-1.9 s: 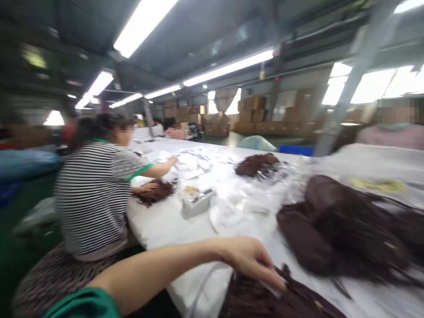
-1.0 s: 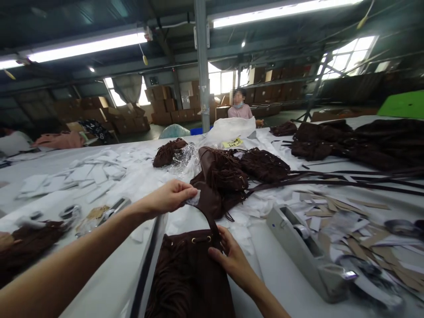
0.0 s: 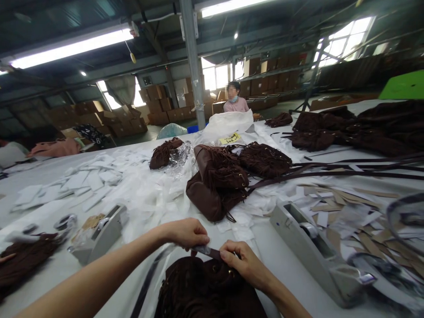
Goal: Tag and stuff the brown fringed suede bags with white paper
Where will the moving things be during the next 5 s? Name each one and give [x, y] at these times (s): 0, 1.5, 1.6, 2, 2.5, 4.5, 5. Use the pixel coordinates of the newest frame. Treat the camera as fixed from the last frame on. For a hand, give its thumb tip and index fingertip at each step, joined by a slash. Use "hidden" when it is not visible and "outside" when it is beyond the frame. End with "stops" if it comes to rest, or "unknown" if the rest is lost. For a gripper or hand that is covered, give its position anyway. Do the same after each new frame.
brown fringed suede bag: [209, 292] [204, 299] [204, 299] [201, 302] outside hidden hidden
white paper strap sleeve: [151, 276] [162, 286] [162, 286] [153, 304] outside hidden hidden
left hand: [208, 241]/[199, 250] [217, 254]/[206, 266] [217, 253]/[205, 266] [228, 252]/[213, 259] [211, 223]/[212, 233] unknown
right hand: [219, 249]/[222, 263] [224, 270]/[217, 258] [224, 270]/[217, 259] [227, 267]/[215, 254] [204, 231]/[205, 224] unknown

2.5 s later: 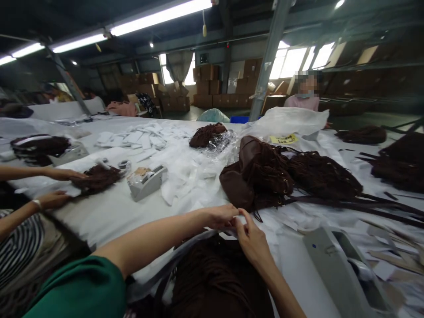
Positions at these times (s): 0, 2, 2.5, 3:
brown fringed suede bag: [215, 281] hidden hidden outside
white paper strap sleeve: [169, 269] hidden [21, 303] [78, 288]

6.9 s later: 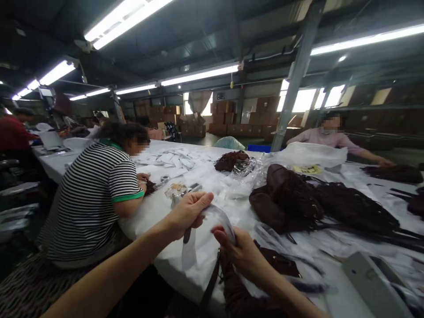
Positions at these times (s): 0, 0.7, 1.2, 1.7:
white paper strap sleeve: [215, 216] [246, 231] [251, 254] [245, 265]
left hand: [213, 192]/[204, 205] [225, 211]/[226, 213] [255, 265]/[258, 254] [245, 274]/[241, 267]
right hand: [217, 235]/[217, 234] [248, 240]/[242, 239] [248, 261]/[240, 259] [246, 272]/[238, 275]

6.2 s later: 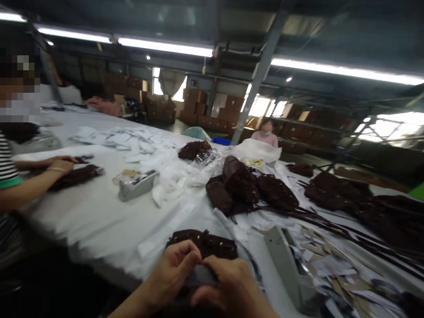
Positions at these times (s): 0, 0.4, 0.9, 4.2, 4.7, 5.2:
white paper strap sleeve: [199, 278] [188, 256] [202, 229] hidden hidden [196, 190]
left hand: [200, 255]/[198, 266] [186, 228]/[185, 235] [216, 226]/[208, 217] unknown
right hand: [189, 306]/[202, 270] [184, 268]/[190, 258] [198, 250]/[201, 252] [244, 268]/[238, 257] unknown

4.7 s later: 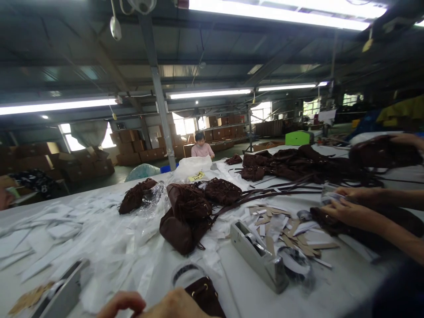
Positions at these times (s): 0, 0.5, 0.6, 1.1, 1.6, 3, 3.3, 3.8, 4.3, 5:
white paper strap sleeve: hidden [93, 273] [107, 275] [95, 237] [136, 247] [164, 234] [172, 242] [153, 241] [165, 243] [178, 255]

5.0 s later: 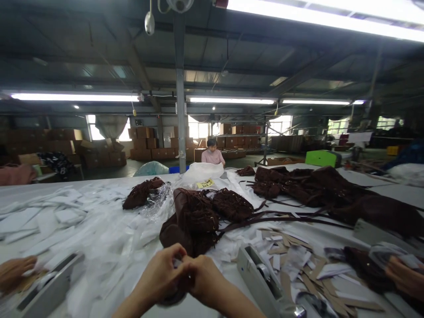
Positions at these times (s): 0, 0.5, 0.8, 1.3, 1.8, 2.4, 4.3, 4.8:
white paper strap sleeve: [176, 283] [187, 296] [179, 303] [184, 302] [180, 312] [177, 315] hidden outside
left hand: [192, 262]/[184, 262] [193, 262]/[190, 269] [198, 276]/[192, 278] [187, 264]/[187, 280] [183, 276]/[186, 302] [174, 283]/[164, 305] unknown
right hand: [180, 280]/[179, 273] [192, 290]/[187, 288] [188, 296]/[185, 299] [190, 291]/[188, 297] [185, 296]/[185, 298] [222, 262]/[210, 271] [248, 210]/[244, 203] unknown

